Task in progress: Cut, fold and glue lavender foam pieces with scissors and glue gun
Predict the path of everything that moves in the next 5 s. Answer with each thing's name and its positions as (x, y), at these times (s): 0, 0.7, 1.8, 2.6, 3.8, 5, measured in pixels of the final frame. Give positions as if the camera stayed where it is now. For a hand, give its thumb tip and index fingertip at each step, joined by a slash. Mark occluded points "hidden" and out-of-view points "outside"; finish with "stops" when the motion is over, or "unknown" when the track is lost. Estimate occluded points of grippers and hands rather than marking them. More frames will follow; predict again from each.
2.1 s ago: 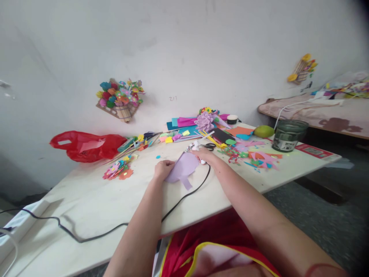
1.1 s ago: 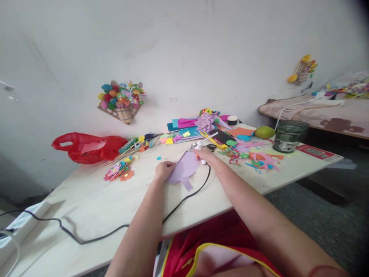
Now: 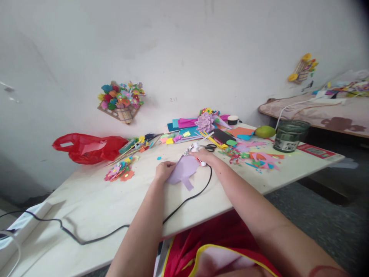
left hand: (174, 166)/(175, 165) (174, 166)/(175, 165) (175, 165)/(176, 164) (168, 171)/(169, 170) (170, 167)/(170, 167) (170, 167)/(170, 167)

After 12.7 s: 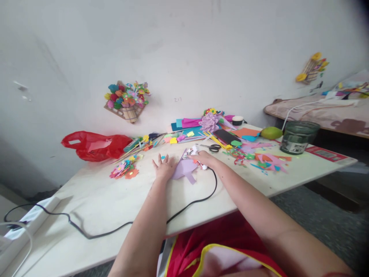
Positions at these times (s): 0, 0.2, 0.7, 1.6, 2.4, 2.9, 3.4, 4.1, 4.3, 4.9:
lavender foam sheet: (184, 168) (185, 169) (184, 169) (182, 173) (181, 176) stops

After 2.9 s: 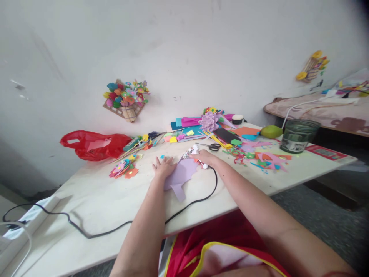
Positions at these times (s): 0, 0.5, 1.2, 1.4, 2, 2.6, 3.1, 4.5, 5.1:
right hand: (188, 156)/(194, 161) (188, 158)/(195, 163) (190, 154)/(195, 158) (191, 152)/(195, 157) (190, 152)/(195, 157) (191, 152)/(195, 157) (190, 153)/(195, 158) (190, 150)/(194, 155) (192, 149)/(196, 156)

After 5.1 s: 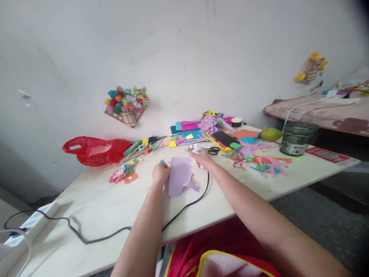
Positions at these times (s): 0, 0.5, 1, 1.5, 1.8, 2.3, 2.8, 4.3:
lavender foam sheet: (180, 175) (155, 158) (153, 151) (162, 152) (156, 152) (160, 150) stops
white corded glue gun: (195, 150) (190, 151) (185, 158) hidden hidden hidden hidden hidden
left hand: (169, 169)/(168, 170) (146, 161)/(139, 160) (147, 159)/(144, 156) (154, 160)/(151, 157) (150, 160)/(146, 159) (154, 158)/(151, 157) (167, 159)/(165, 164) (155, 155)/(156, 160)
right hand: (190, 153)/(194, 160) (192, 158)/(190, 151) (188, 163)/(184, 155) unknown

